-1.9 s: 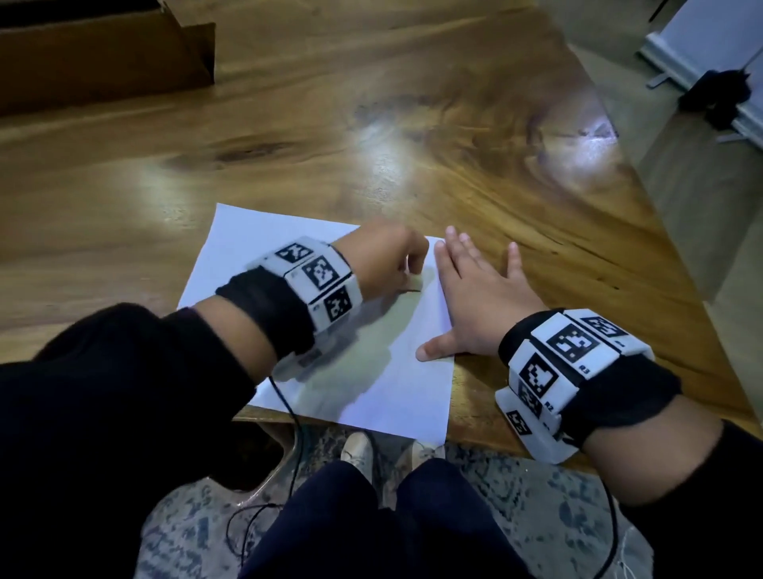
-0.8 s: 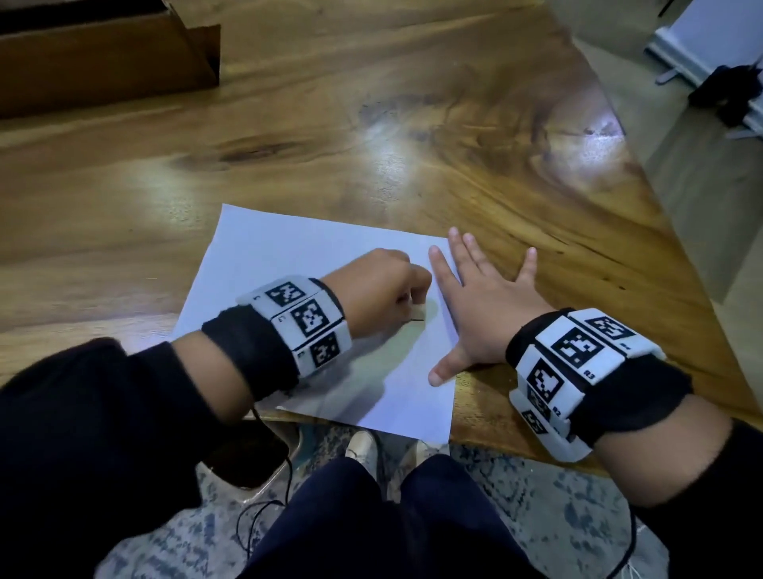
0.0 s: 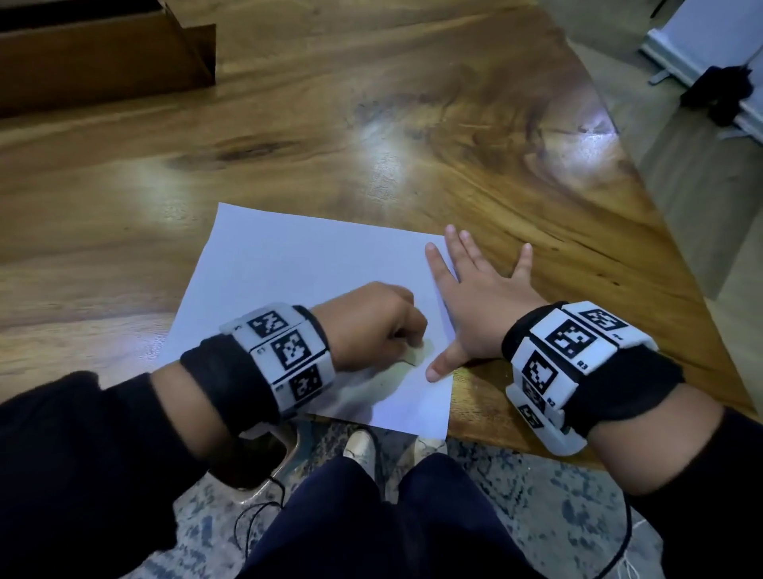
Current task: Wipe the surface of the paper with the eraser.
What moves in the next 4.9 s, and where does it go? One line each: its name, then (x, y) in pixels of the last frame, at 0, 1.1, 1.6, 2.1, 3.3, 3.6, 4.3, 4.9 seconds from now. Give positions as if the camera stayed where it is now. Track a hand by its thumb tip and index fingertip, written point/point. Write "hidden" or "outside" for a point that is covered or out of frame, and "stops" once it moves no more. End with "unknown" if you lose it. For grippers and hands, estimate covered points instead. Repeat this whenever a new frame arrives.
small white eraser: (412, 355) (389, 405) (400, 399) (437, 254) (422, 302) (431, 266) (407, 372) (426, 343)
left hand: (412, 344)/(417, 344) (386, 400)/(395, 404) (393, 389)/(402, 391) (439, 251)/(444, 237) (420, 302)/(422, 295) (433, 260)/(433, 256) (408, 367)/(407, 367) (424, 336)/(423, 335)
right hand: (424, 385)/(432, 247) (424, 386)/(433, 247) (421, 383)/(439, 244) (425, 378)/(453, 243) (426, 377)/(453, 244) (427, 378)/(452, 246) (426, 376)/(454, 244) (428, 396)/(445, 258)

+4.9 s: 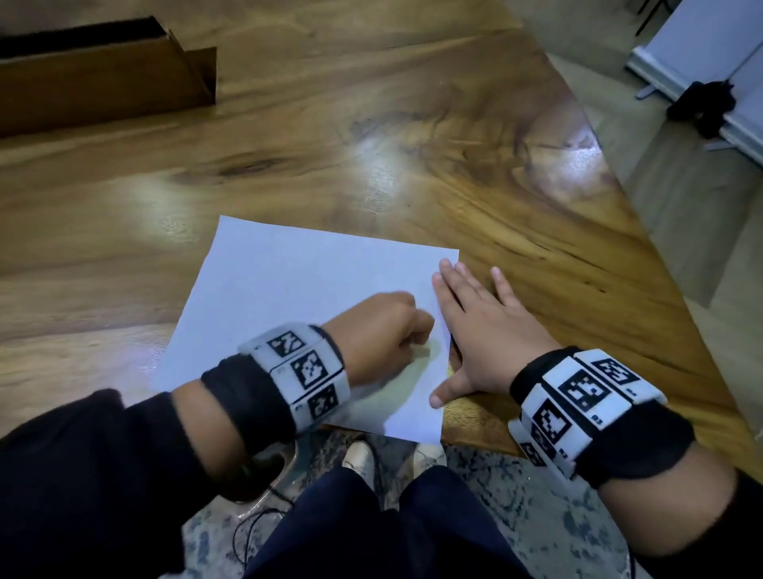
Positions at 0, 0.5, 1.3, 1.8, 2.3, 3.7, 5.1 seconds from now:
small white eraser: (420, 350) (404, 398) (393, 391) (394, 398) (423, 353) (428, 249) (432, 292)
left hand: (417, 343)/(416, 342) (404, 394)/(405, 392) (395, 389)/(400, 387) (389, 389)/(405, 385) (422, 352)/(426, 348) (423, 248)/(427, 241) (429, 291)/(431, 290)
right hand: (422, 402)/(437, 268) (422, 402)/(436, 269) (423, 404)/(437, 270) (423, 404)/(436, 269) (423, 404)/(437, 268) (424, 406)/(443, 260) (426, 390)/(450, 257)

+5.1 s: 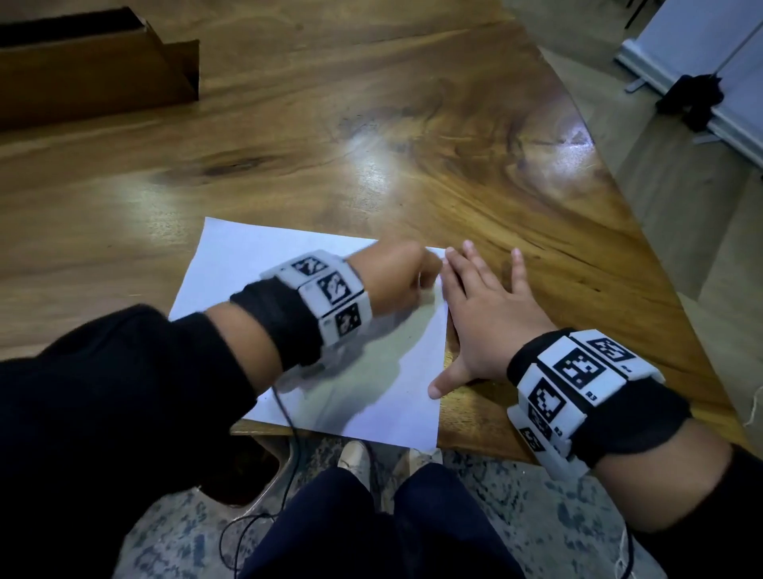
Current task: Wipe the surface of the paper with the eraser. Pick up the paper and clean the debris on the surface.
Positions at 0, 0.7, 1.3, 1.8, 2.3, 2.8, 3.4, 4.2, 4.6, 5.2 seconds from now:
small white eraser: (426, 295) (421, 322) (405, 373) (345, 200) (336, 200) (336, 200) (336, 200) hidden hidden hidden
white sheet of paper: (312, 337) (312, 337) (312, 337) (312, 337) (292, 328) (261, 322) (231, 377) outside outside (136, 558)
left hand: (423, 293)/(425, 292) (417, 323)/(423, 320) (404, 365)/(407, 361) (347, 197)/(351, 188) (202, 367)/(222, 329) (177, 399)/(163, 342) (155, 455)/(144, 440) unknown
right hand: (421, 395)/(444, 258) (421, 396)/(444, 258) (422, 396)/(443, 257) (410, 307)/(436, 251) (414, 299)/(432, 247) (409, 270)/(414, 263) (380, 291)/(365, 287) (102, 476)/(85, 486) (123, 486)/(118, 471) (207, 437)/(189, 422)

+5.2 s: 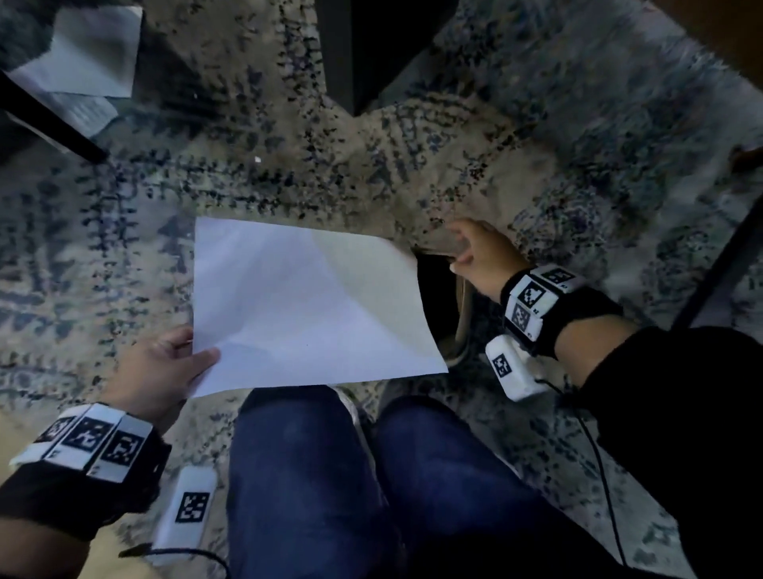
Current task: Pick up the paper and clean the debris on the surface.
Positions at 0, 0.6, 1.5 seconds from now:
white sheet of paper: (312, 307) (341, 311) (355, 332)
left hand: (216, 351)/(229, 334) (321, 397)/(335, 337) (326, 400)/(354, 339)
right hand: (452, 261)/(444, 224) (374, 341)/(380, 306) (381, 307)/(387, 272)

